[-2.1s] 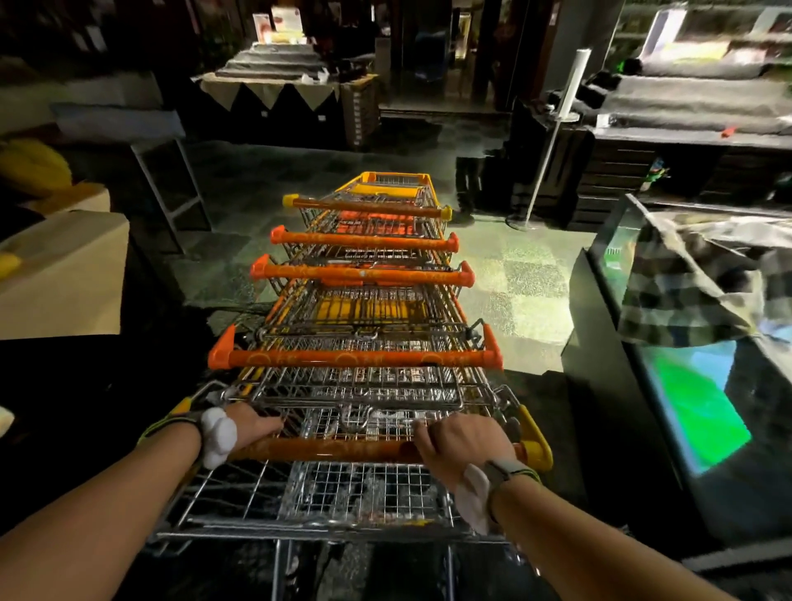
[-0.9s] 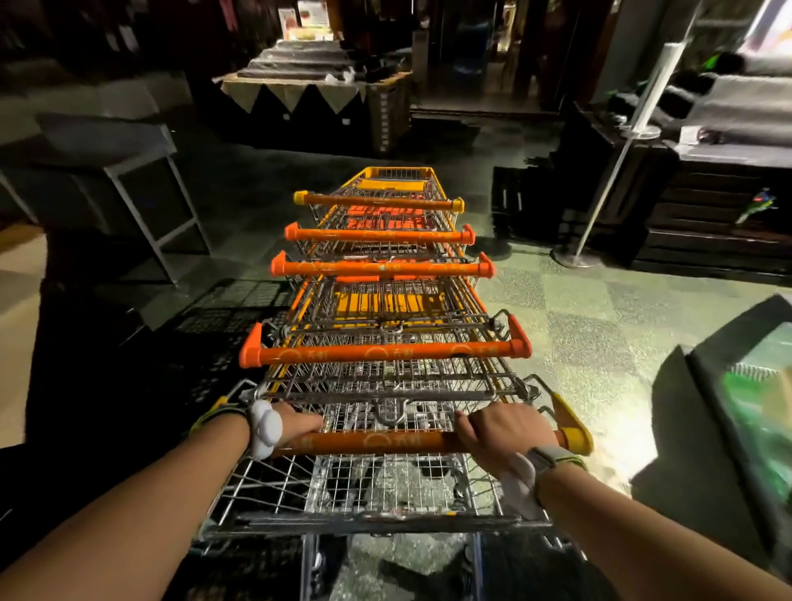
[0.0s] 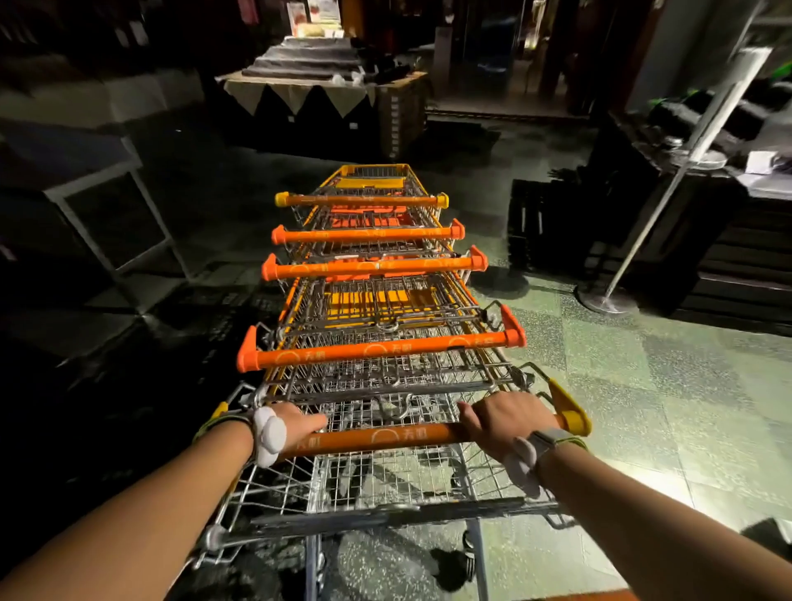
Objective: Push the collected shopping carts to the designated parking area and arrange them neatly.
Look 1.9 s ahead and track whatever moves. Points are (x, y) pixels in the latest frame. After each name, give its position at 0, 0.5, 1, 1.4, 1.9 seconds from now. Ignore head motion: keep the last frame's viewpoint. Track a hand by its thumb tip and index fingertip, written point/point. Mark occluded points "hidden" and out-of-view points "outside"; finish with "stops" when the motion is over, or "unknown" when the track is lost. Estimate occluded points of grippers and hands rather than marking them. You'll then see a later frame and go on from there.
row of nested shopping carts: (384, 328) (404, 242) (427, 197) (434, 175) (437, 148)
left hand: (325, 419)/(300, 438) (391, 301)/(370, 326) (402, 259)/(394, 262) (413, 225)/(408, 228) (423, 190)/(420, 192)
right hand: (458, 403)/(495, 426) (473, 291)/(500, 305) (479, 230)/(500, 243) (481, 201)/(496, 212) (476, 167)/(493, 175)

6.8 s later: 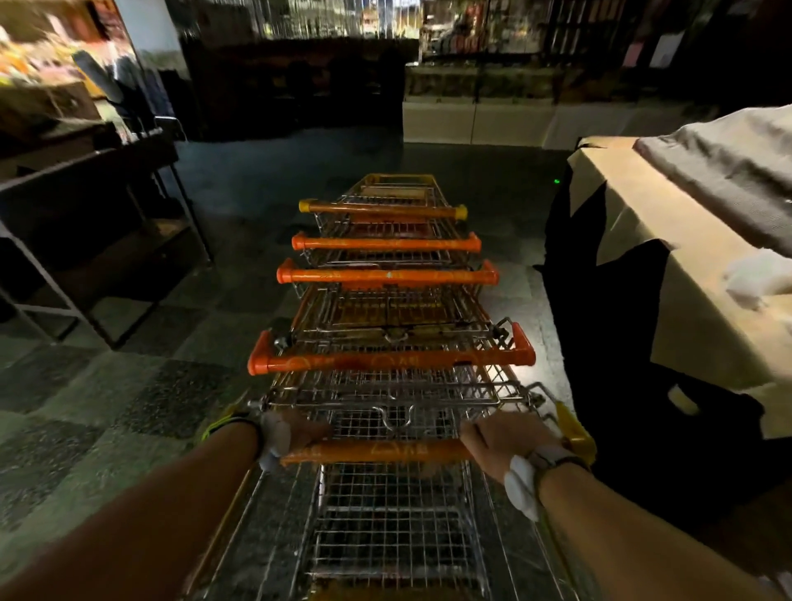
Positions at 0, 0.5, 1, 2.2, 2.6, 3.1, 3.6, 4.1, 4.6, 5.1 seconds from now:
row of nested shopping carts: (394, 341) (464, 273) (477, 235) (476, 170) (473, 159) (462, 148) (455, 135) (449, 135) (441, 122) (435, 118)
right hand: (453, 422)/(476, 439) (520, 326)/(542, 344) (529, 270)/(543, 284) (515, 197)/(521, 208) (509, 182)/(508, 194) (496, 162)/(489, 180) (482, 146)/(482, 163) (473, 120)/(481, 115) (464, 113)/(474, 105) (459, 108)/(467, 102)

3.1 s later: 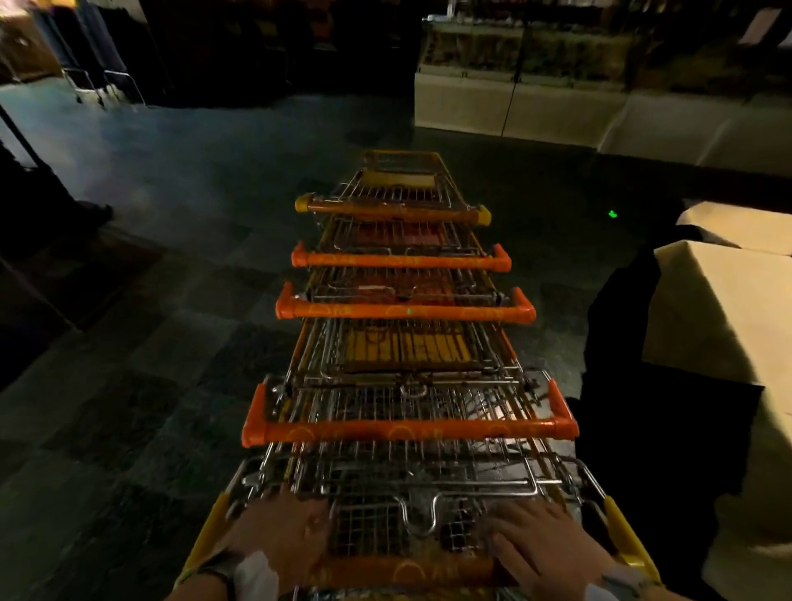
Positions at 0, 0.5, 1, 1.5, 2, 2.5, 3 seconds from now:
row of nested shopping carts: (407, 384) (415, 287) (424, 229) (426, 173) (424, 149) (427, 124) (419, 106)
left hand: (339, 511)/(338, 525) (353, 384)/(351, 388) (374, 190)/(382, 154) (382, 153)/(392, 140) (398, 118)/(396, 126) (398, 99)/(394, 105) (393, 87)/(389, 93)
right hand: (489, 538)/(468, 516) (467, 371)/(464, 402) (482, 197)/(501, 183) (472, 159)/(493, 142) (469, 136)/(486, 123) (461, 113)/(472, 108) (450, 94)/(457, 95)

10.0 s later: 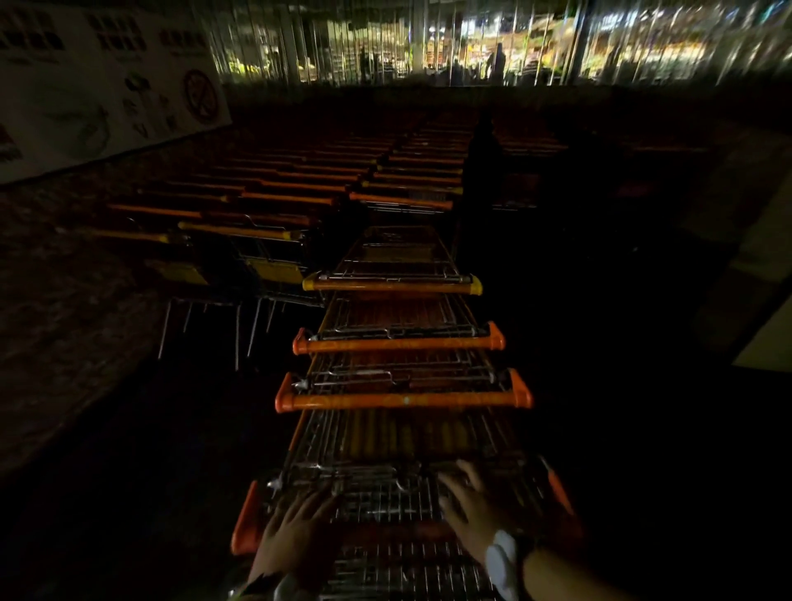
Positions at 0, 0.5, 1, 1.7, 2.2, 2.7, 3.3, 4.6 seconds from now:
row of nested shopping carts: hidden (364, 451) (320, 516) (274, 513) (245, 464) (220, 409) (221, 370) (329, 314)

